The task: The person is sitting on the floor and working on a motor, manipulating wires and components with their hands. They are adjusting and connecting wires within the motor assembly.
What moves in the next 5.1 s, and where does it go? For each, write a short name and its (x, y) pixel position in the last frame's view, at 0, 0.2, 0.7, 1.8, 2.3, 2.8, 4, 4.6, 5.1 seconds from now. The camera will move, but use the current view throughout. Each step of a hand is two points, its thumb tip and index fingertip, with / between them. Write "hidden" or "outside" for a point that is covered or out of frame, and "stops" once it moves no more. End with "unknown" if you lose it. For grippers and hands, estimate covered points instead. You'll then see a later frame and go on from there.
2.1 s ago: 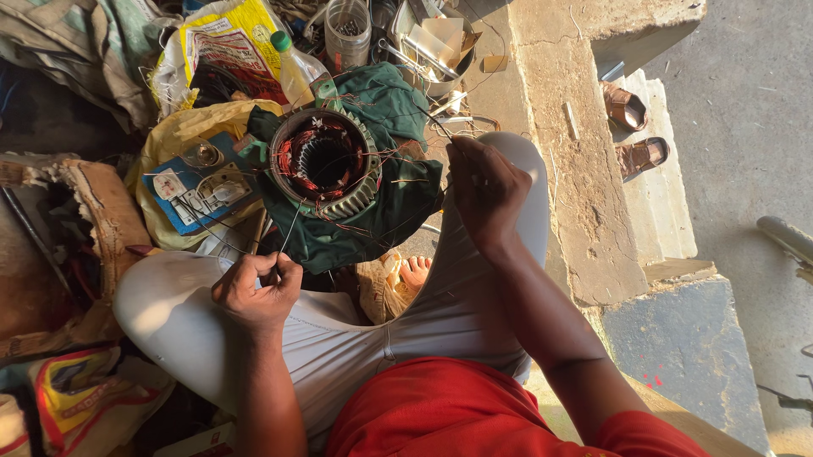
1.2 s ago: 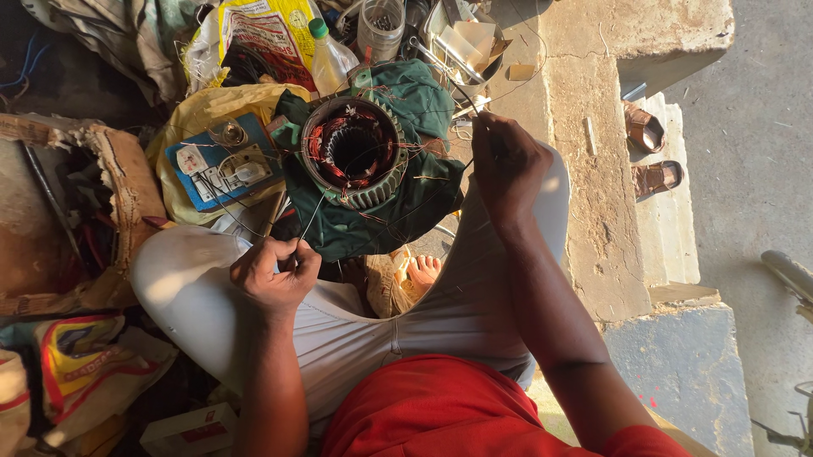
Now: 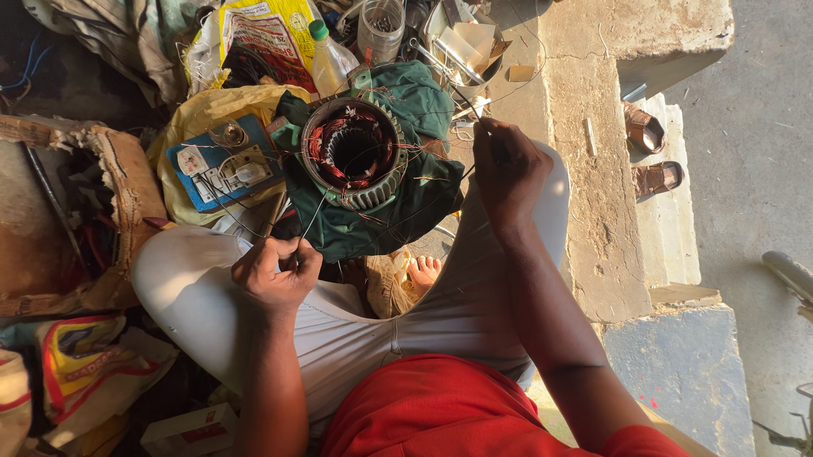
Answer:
black test leads with white plug: (248, 228) (245, 229) (239, 232) (240, 251) (224, 240) (239, 222) (211, 241) (216, 224) (216, 224)
thin red lead wire: hidden hidden hidden hidden hidden hidden (210, 165) (225, 188) (243, 155)
left hand: (301, 238)/(291, 250) (301, 237)/(291, 249) (299, 238)/(288, 252) (326, 289)/(337, 279) (81, 153)/(81, 142) (206, 174)/(183, 145) (371, 233)/(357, 200) (174, 198)/(212, 188) (302, 159)/(299, 156)
right hand: (481, 127)/(485, 122) (481, 127)/(486, 126) (482, 129)/(487, 126) (340, 303)/(340, 284) (334, 304)/(335, 297) (323, 308)/(321, 296) (379, 293)/(366, 274) (364, 174)/(359, 169) (601, 82)/(571, 93)

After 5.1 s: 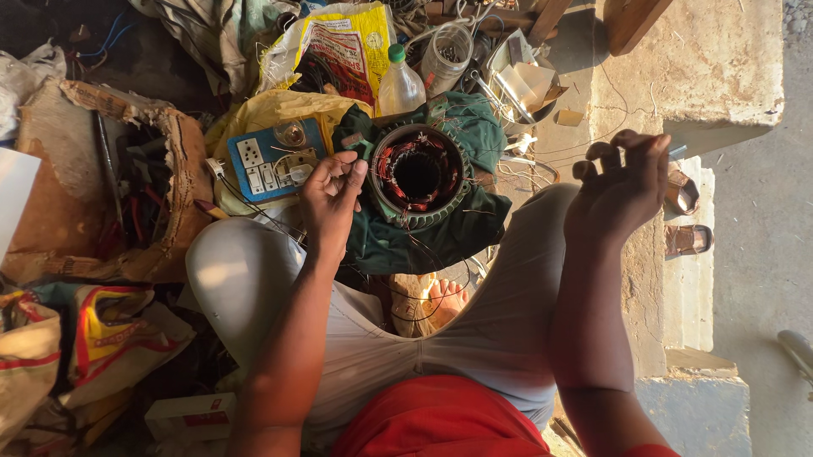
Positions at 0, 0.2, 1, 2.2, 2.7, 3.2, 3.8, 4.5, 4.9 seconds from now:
green motor stator with copper windings: (418, 173) (418, 173) (410, 175) (410, 182) (414, 190) (423, 183) stops
thin red lead wire: (305, 155) (292, 155) hidden hidden hidden hidden (395, 134) hidden hidden
left hand: (362, 168)/(357, 164) (356, 167)/(356, 154) (417, 198)/(366, 125) (402, 108)/(433, 105) (437, 130)/(439, 89) (433, 168)/(402, 112) (416, 148)/(419, 136) (415, 159)/(423, 139) (419, 151)/(419, 137)
right hand: (666, 141)/(633, 146) (655, 154)/(619, 162) (454, 195)/(462, 152) (398, 170)/(393, 139) (405, 160)/(392, 145) (421, 138)/(418, 134) (439, 175)/(451, 158) (439, 146)/(442, 148) (424, 146)/(436, 113)

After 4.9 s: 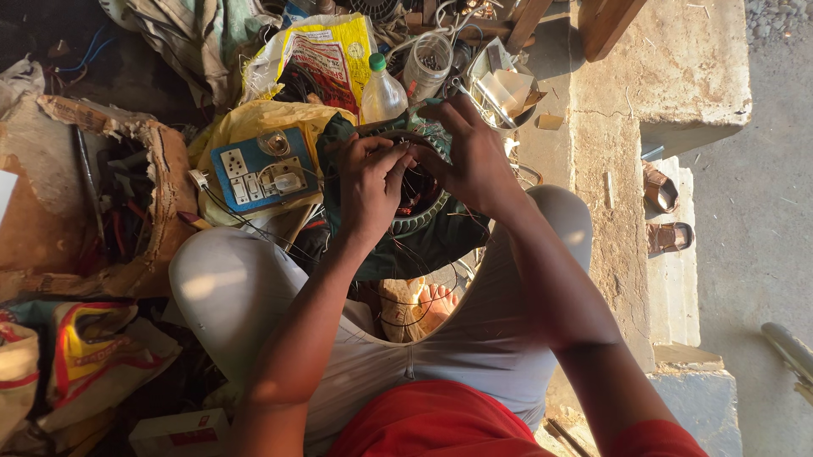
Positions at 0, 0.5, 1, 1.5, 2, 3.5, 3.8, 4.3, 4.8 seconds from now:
green motor stator with copper windings: (412, 185) (402, 181) (385, 184) (386, 179) (391, 166) stops
left hand: (411, 158)/(410, 144) (269, 121)/(267, 95) (367, 170)/(349, 119) (376, 194)/(363, 179) (384, 209)/(365, 170) (360, 159)/(366, 152) (361, 168)/(365, 153) (370, 143)/(381, 140) (368, 175)/(364, 156)
right hand: (416, 153)/(427, 120) (430, 150)/(480, 78) (391, 164)/(371, 145) (393, 172)/(377, 153) (401, 179)/(392, 156) (411, 187)/(406, 168) stops

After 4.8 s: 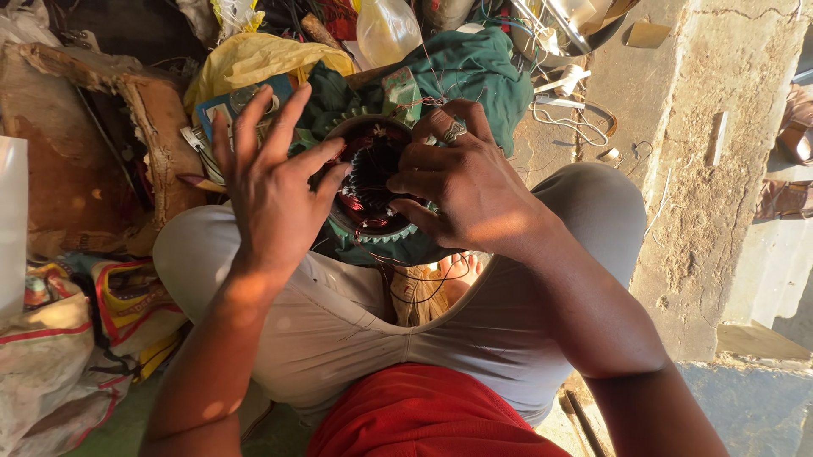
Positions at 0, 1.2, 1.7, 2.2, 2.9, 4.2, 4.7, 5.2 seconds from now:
green motor stator with copper windings: (372, 175) (367, 199) (368, 207) (371, 208) (363, 205) (354, 192) stops
thin red lead wire: hidden hidden hidden hidden hidden (248, 188) (348, 157) (269, 195)
left hand: (349, 174)/(341, 151) (354, 170)/(348, 155) (357, 174)/(349, 163) (362, 177)/(352, 170) (342, 192)/(343, 176) (99, 211)/(118, 203) (281, 193)/(289, 181) (215, 174)/(239, 155)
right hand: (395, 211)/(389, 189) (370, 161)/(367, 157) (368, 174)/(368, 170) (384, 174)/(359, 159) (384, 169)/(361, 153) (373, 199)/(366, 195) (382, 158)/(388, 154) (489, 86)/(493, 83)

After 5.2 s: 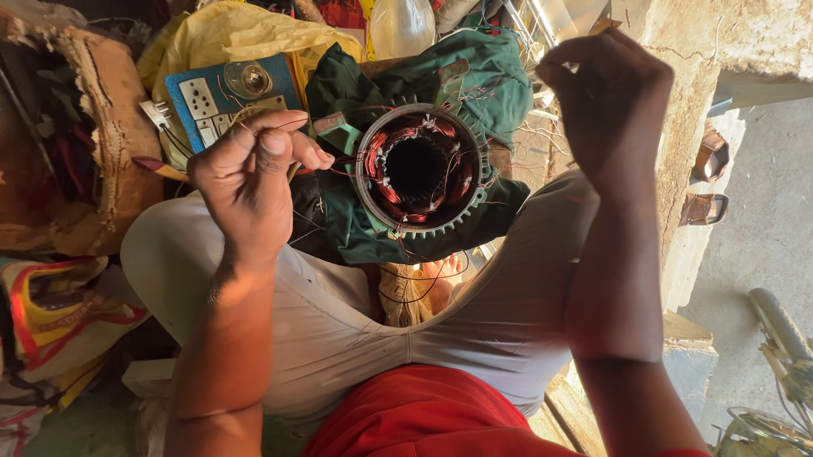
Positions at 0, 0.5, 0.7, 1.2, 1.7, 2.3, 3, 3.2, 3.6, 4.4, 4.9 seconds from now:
thin red lead wire: (337, 166) (320, 165) (342, 161) hidden hidden hidden hidden hidden hidden hidden hidden
thin copper lead wire: hidden hidden hidden hidden (416, 227) (299, 186) (228, 205) (232, 208) (244, 219) (508, 315) (542, 287)
left hand: (282, 137)/(302, 119) (191, 139)/(212, 114) (327, 159)/(292, 81) (379, 162)/(360, 122) (454, 224)/(440, 159) (122, 176)/(199, 193) (358, 195)/(334, 142) (405, 186)/(349, 100) (344, 185)/(312, 143) (538, 415)/(588, 414) (389, 291)/(345, 176)
right hand: (548, 74)/(557, 71) (447, 148)/(451, 148) (478, 126)/(481, 115) (471, 185)/(470, 169) (489, 228)/(489, 232) (516, 209)/(543, 190) (493, 177)/(495, 166) (499, 179)/(497, 175) (508, 149)/(508, 147) (476, 275)/(464, 239) (658, 309)/(640, 292)

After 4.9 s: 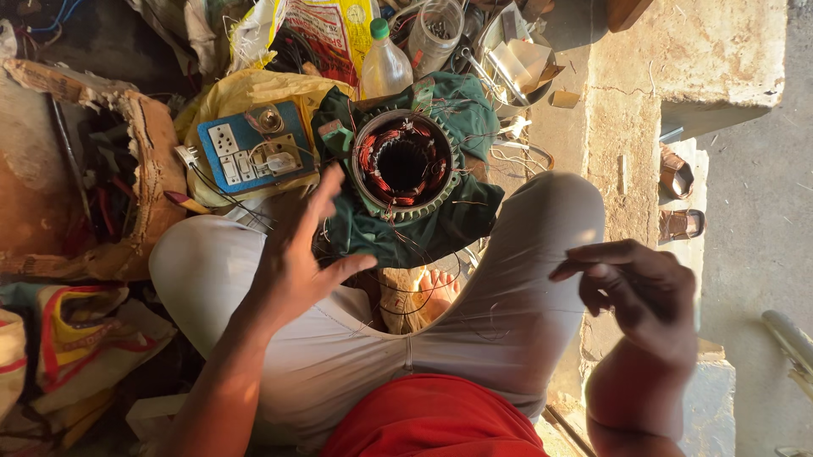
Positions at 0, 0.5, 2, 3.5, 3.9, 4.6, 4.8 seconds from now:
green motor stator with copper windings: (403, 163) (410, 183) (419, 154) (413, 157) stops
thin red lead wire: hidden hidden (460, 91) (437, 113) stops
thin copper lead wire: (508, 267) hidden hidden (510, 164) (510, 164) (457, 113) (442, 135)
left hand: (373, 265)/(336, 178) (436, 142)/(428, 124) (429, 166)/(422, 125) (442, 217)/(407, 138) (445, 214)/(406, 145) (446, 222)/(408, 155) (445, 220)/(412, 159)
right hand: (598, 265)/(580, 252) (562, 84)/(548, 27) (444, 111)/(451, 107) (431, 141)/(440, 138) (442, 163)/(442, 157) (487, 195)/(500, 194) (489, 190)/(474, 194)

